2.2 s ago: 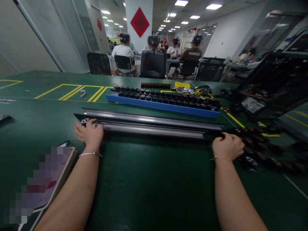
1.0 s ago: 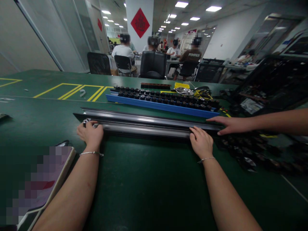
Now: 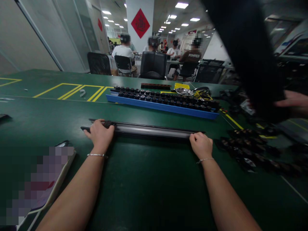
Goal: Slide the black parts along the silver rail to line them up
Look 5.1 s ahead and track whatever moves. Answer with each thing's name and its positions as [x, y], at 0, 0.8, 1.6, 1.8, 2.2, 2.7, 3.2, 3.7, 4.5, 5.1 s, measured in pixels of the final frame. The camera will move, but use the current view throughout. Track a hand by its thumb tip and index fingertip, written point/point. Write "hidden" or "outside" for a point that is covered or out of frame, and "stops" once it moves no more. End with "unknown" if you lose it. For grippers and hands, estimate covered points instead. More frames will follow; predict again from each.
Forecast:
small black and white socket part: [107, 124] [114, 125] [125, 127] [128, 128] [134, 127] [136, 128] [138, 128] [140, 129] [141, 128] [143, 129]
left hand: [111, 125]/[104, 121] [116, 126]/[111, 123] [126, 128]/[122, 125] [127, 129]/[125, 126] [131, 131]/[130, 127] [133, 132]/[133, 127] [133, 132]/[135, 126] [132, 133]/[135, 128] [133, 134]/[137, 129] [135, 136]/[139, 129]

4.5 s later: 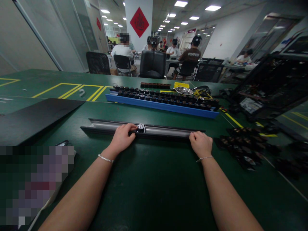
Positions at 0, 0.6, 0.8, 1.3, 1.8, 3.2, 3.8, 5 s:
small black and white socket part: [141, 128] [143, 128] [144, 128] [145, 129] [149, 129] [152, 129] [153, 129] [155, 128]
left hand: [133, 134]/[136, 128] [135, 135]/[138, 129] [136, 136]/[140, 129] [137, 137]/[142, 129] [138, 141]/[145, 129] stops
right hand: [192, 133]/[191, 140] [192, 133]/[190, 140] [192, 133]/[191, 139] [192, 134]/[190, 140] [185, 133]/[183, 132] [150, 130]/[152, 126] [152, 130]/[154, 125] [155, 130]/[156, 129]

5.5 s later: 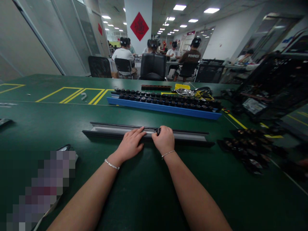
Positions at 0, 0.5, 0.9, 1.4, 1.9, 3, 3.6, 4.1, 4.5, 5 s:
small black and white socket part: [158, 131] [160, 131] [162, 132] [165, 132] [166, 133] [173, 132] [175, 133] [179, 134] [180, 134] [183, 134]
right hand: [157, 133]/[158, 131] [159, 133]/[159, 132] [160, 134]/[161, 132] [164, 134]/[164, 133] [165, 134]/[166, 133] [172, 134]/[174, 130] [173, 134]/[175, 132] [177, 135]/[179, 130] [177, 135]/[179, 132] [181, 135]/[182, 133]

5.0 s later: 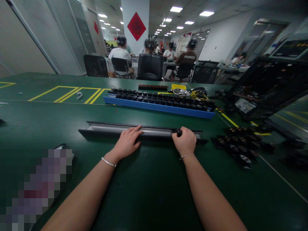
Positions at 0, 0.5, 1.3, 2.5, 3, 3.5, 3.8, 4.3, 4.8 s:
small black and white socket part: [179, 132] [184, 132] [187, 133] [193, 133] [196, 133] [199, 133] [199, 133] [196, 133] [199, 133]
right hand: [177, 134]/[178, 131] [181, 134]/[183, 131] [184, 134]/[186, 131] [191, 134]/[192, 131] [193, 134]/[195, 132] [194, 134]/[197, 132] [195, 134]/[198, 132] [192, 134]/[194, 131] [194, 133]/[198, 131]

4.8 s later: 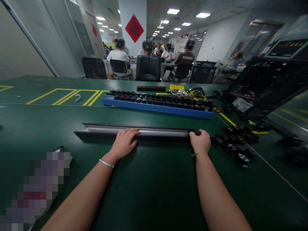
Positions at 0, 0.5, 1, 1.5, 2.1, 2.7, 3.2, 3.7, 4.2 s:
small black and white socket part: [198, 133] [201, 133] [203, 133] [204, 133] [204, 134] [207, 134] [211, 135] [209, 136] [211, 138]
right hand: [193, 133]/[196, 131] [195, 134]/[199, 131] [197, 134]/[200, 131] [198, 134]/[202, 132] [199, 134]/[203, 132] [201, 134]/[206, 132] [204, 136]/[208, 134] [205, 138]/[208, 133] [185, 132]/[186, 125]

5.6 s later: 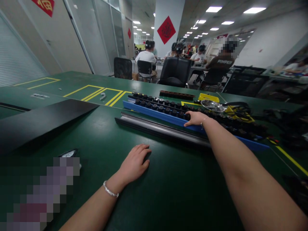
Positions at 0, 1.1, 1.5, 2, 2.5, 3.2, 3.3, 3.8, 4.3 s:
blue channel rail: [180, 122] [154, 141] [146, 156] [143, 162] [156, 162] [163, 162] [163, 162] [163, 161] [154, 159]
row of black socket parts: [182, 115] [163, 136] [157, 152] [154, 157] [173, 161] [176, 151] [174, 150] [162, 149] [162, 152]
left hand: [148, 160]/[152, 152] [140, 147]/[135, 136] [139, 146]/[136, 136] [138, 145]/[135, 136] [145, 150]/[148, 144] [145, 152]/[151, 146] [143, 150]/[149, 145] [139, 146]/[142, 137] [142, 148]/[145, 137]
right hand: [184, 126]/[185, 114] [168, 147]/[171, 128] [155, 159]/[157, 139] [144, 163]/[150, 144] [168, 166]/[169, 145] [269, 175]/[269, 172] [264, 174]/[263, 170] [244, 168]/[243, 164] [233, 167]/[230, 162]

